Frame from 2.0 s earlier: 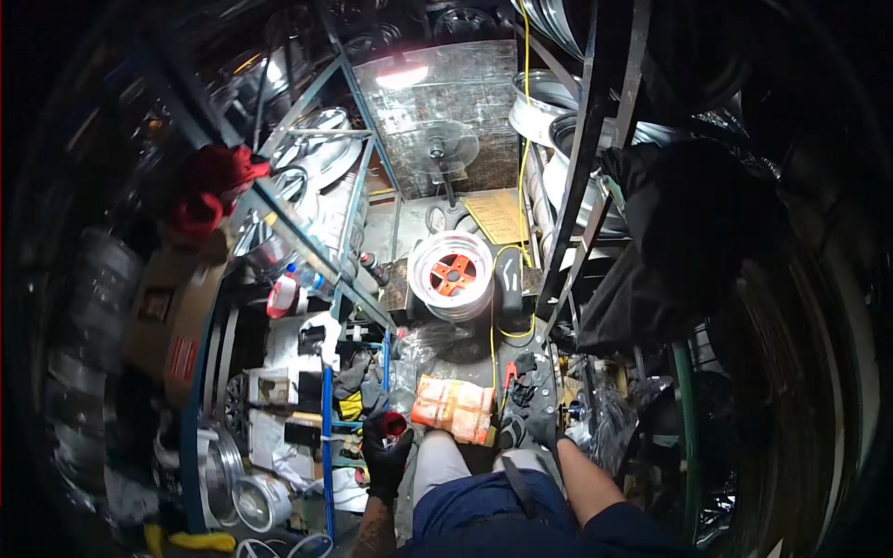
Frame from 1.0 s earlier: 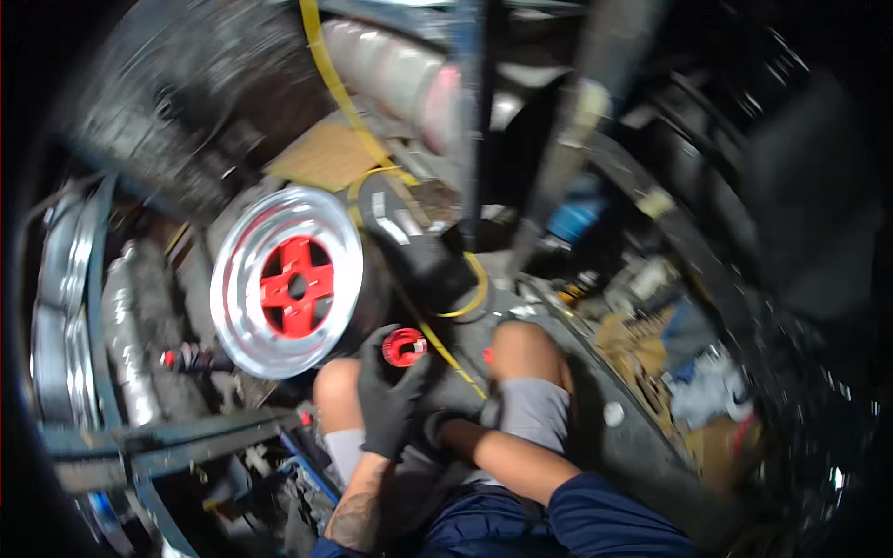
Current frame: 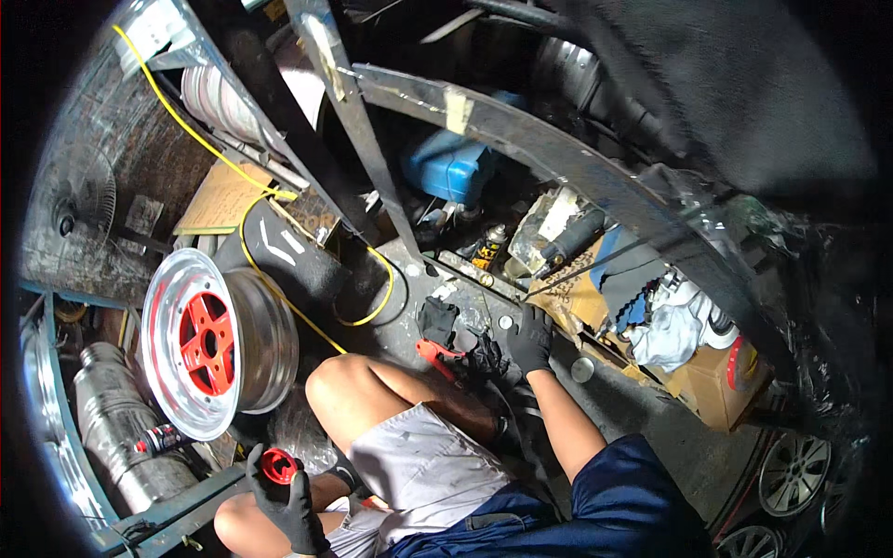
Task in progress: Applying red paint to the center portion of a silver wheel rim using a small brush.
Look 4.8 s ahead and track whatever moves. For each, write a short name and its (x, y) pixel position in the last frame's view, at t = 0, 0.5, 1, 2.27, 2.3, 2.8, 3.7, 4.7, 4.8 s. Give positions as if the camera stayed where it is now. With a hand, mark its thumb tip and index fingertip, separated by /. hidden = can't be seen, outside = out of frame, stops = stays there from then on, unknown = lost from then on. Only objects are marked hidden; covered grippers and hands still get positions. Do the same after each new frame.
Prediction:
small red paint cup: (279, 466) (322, 461) (342, 450) (354, 476) (354, 475) (350, 463) (340, 464) stops
thin wooden stick: hidden hidden hidden hidden hidden hidden (524, 231) (500, 227) (514, 230)
left hand: (294, 470)/(260, 449) (338, 472)/(302, 443) (363, 459)/(327, 432) (374, 482)/(336, 461) (376, 481)/(338, 460) (372, 471)/(333, 448) (361, 472)/(324, 450) (351, 467)/(318, 448) (356, 466)/(323, 445)
right hand: (518, 325)/(526, 302) (466, 372)/(474, 371) (499, 335)/(510, 312) (506, 314)/(510, 314) (507, 313)/(510, 314) (502, 339)/(502, 335) (506, 229)/(536, 218) (480, 232)/(511, 215) (487, 233)/(523, 220)

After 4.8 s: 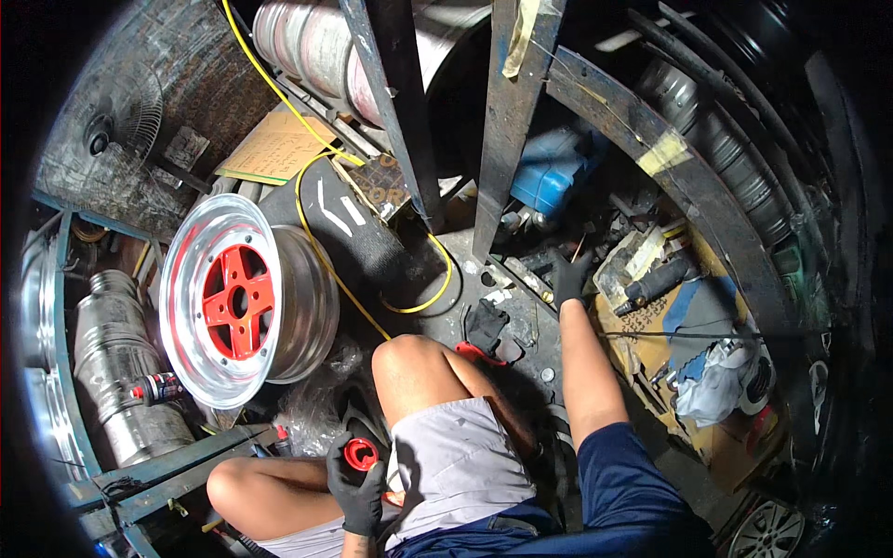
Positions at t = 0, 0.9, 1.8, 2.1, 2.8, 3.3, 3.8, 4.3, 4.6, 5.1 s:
small red paint cup: (361, 455) (350, 458) stops
thin wooden stick: (576, 251) (552, 382) (562, 390) (556, 393) (559, 391) (561, 370) (570, 259) (550, 343) (570, 354) (566, 355)
small bottle with orange cap: hidden (545, 369) hidden hidden hidden (562, 354) (570, 247) (533, 252) stops
left hand: (379, 466)/(347, 439) (369, 468)/(335, 442) (358, 469)/(328, 442) (361, 470)/(325, 443) (368, 470)/(332, 443) (362, 466)/(331, 441) (366, 467)/(333, 442) (363, 464)/(334, 439) (361, 467)/(332, 440) (355, 466)/(325, 441)
right hand: (550, 248)/(585, 243) (540, 380)/(552, 361) (563, 388)/(574, 380) (563, 390)/(568, 385) (561, 390)/(569, 378) (549, 372)/(570, 354) (560, 253)/(574, 252) (567, 318)/(545, 321) (573, 343)/(557, 349) (562, 353)/(563, 355)

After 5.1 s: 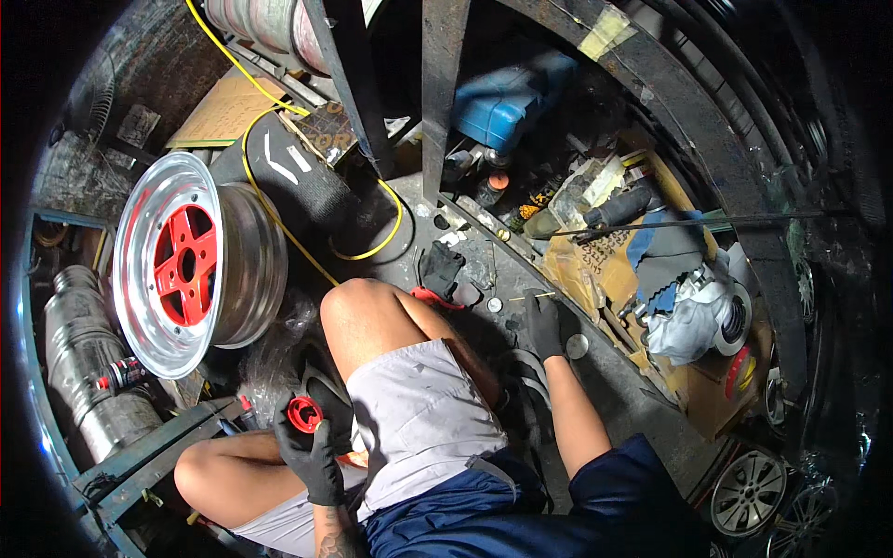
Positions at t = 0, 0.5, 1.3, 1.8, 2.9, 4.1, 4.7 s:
small red paint cup: (304, 414) (300, 408) (330, 405) (367, 404) (317, 396) (307, 416) (315, 419)
thin wooden stick: (532, 296) (483, 314) (472, 325) (472, 325) hidden hidden hidden
left hand: (316, 424)/(283, 399) (315, 416)/(282, 394) (353, 415)/(316, 383) (391, 418)/(351, 379) (337, 406)/(304, 378) (328, 425)/(293, 400) (338, 427)/(299, 400)
right hand: (528, 294)/(528, 296) (486, 322)/(490, 308) (466, 376)/(468, 367) (505, 356)/(502, 340) (512, 258)/(511, 257) (539, 340)/(540, 331) (534, 338)/(531, 328)

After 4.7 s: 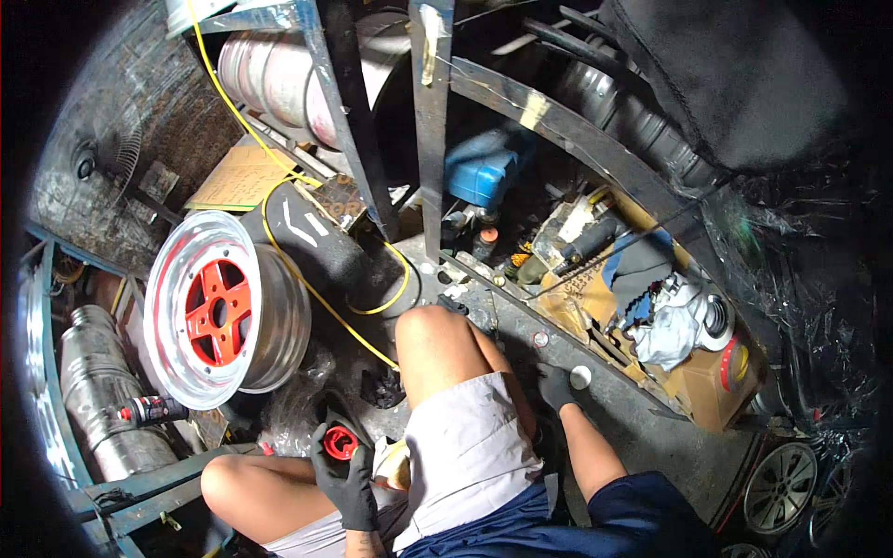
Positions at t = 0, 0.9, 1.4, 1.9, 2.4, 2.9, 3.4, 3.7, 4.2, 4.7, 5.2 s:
small red paint cup: (340, 444) (317, 446) (324, 435) (325, 436) (335, 434) (321, 432) (322, 418) (319, 421) (311, 427) (323, 433) (320, 449)
round white lid: (580, 377) (580, 377) (580, 377) (580, 377) (580, 377) (576, 388) (711, 376) hidden hidden hidden hidden
left hand: (361, 450)/(325, 428) (331, 452)/(298, 432) (340, 441)/(311, 420) (340, 441)/(309, 419) (350, 441)/(318, 419) (342, 434)/(311, 413) (356, 423)/(320, 398) (356, 423)/(323, 399) (325, 432)/(297, 410) (336, 438)/(306, 416) (341, 455)/(307, 433)
right hand: (536, 374)/(532, 365) (526, 373)/(523, 367) (530, 389)/(528, 379) (585, 390)/(579, 386) (589, 381)/(596, 382) (571, 392)/(580, 390) (691, 390)/(697, 395) (735, 381)/(746, 373) (681, 378)/(653, 371) (538, 365)/(535, 363) (517, 367)/(518, 367)

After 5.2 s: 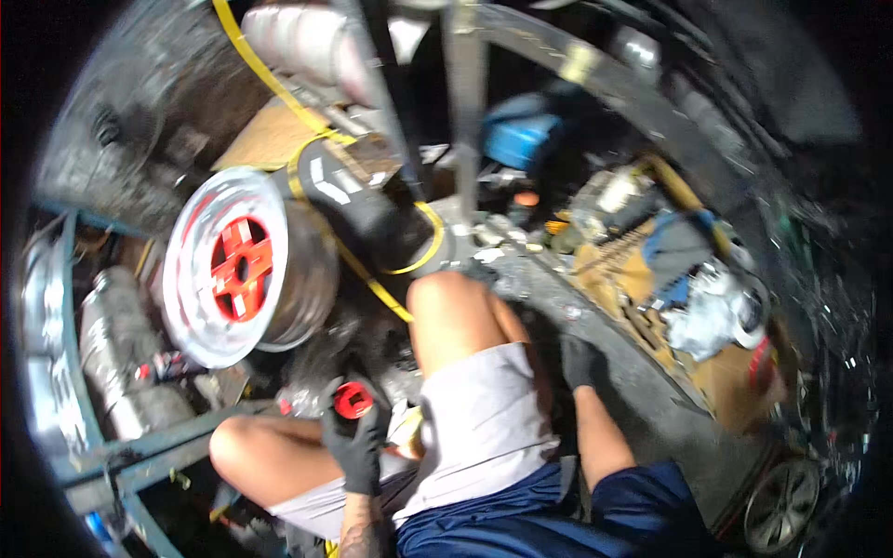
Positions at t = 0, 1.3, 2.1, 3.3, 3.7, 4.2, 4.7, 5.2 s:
small red paint cup: (352, 400) (373, 396) (393, 404) (415, 429) (420, 428) (420, 429) (419, 429) (429, 425)
small paintbrush: hidden (613, 360) (526, 380) (396, 455) (394, 459) (392, 448) (395, 465) (418, 465)
left hand: (372, 409)/(341, 383) (391, 408)/(361, 377) (413, 418)/(375, 379) (438, 455)/(405, 402) (441, 455)/(408, 401) (442, 456)/(410, 400) (439, 460)/(414, 399) (449, 453)/(422, 402)
right hand: (566, 340)/(566, 339) (640, 344)/(621, 339) (558, 345)/(540, 369) (368, 481)/(409, 455) (363, 495)/(411, 471) (372, 474)/(405, 452) (384, 475)/(399, 451) (402, 481)/(418, 458)

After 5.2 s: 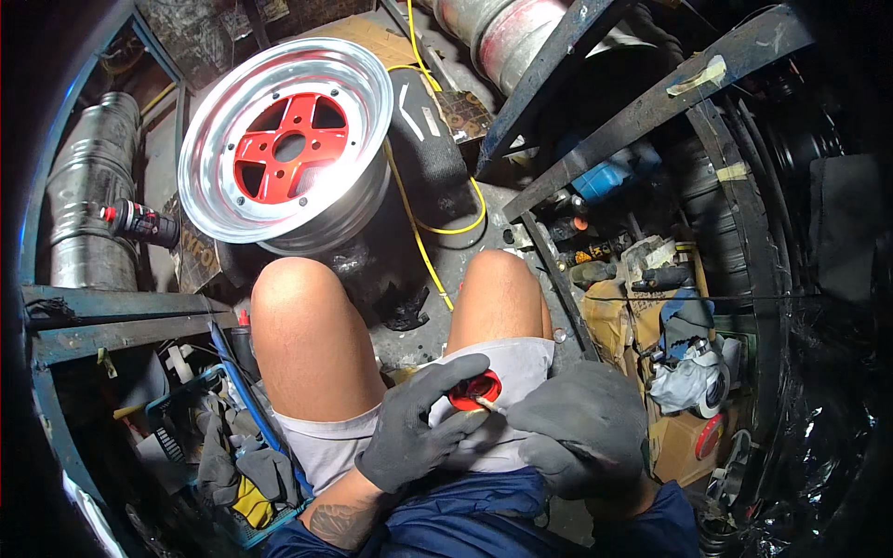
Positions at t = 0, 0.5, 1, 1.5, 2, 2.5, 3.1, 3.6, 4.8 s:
small paintbrush: (530, 424) (534, 426) (524, 424) (543, 404) (547, 414) (541, 407) (539, 416) (535, 425) (538, 425)
right hand: (514, 441)/(520, 418) (536, 450)/(529, 425) (523, 438)/(522, 419) (534, 420)/(536, 408) (549, 432)/(546, 414) (526, 434)/(529, 419) (527, 439)/(527, 420) (534, 456)/(536, 427) (558, 432)/(546, 420)

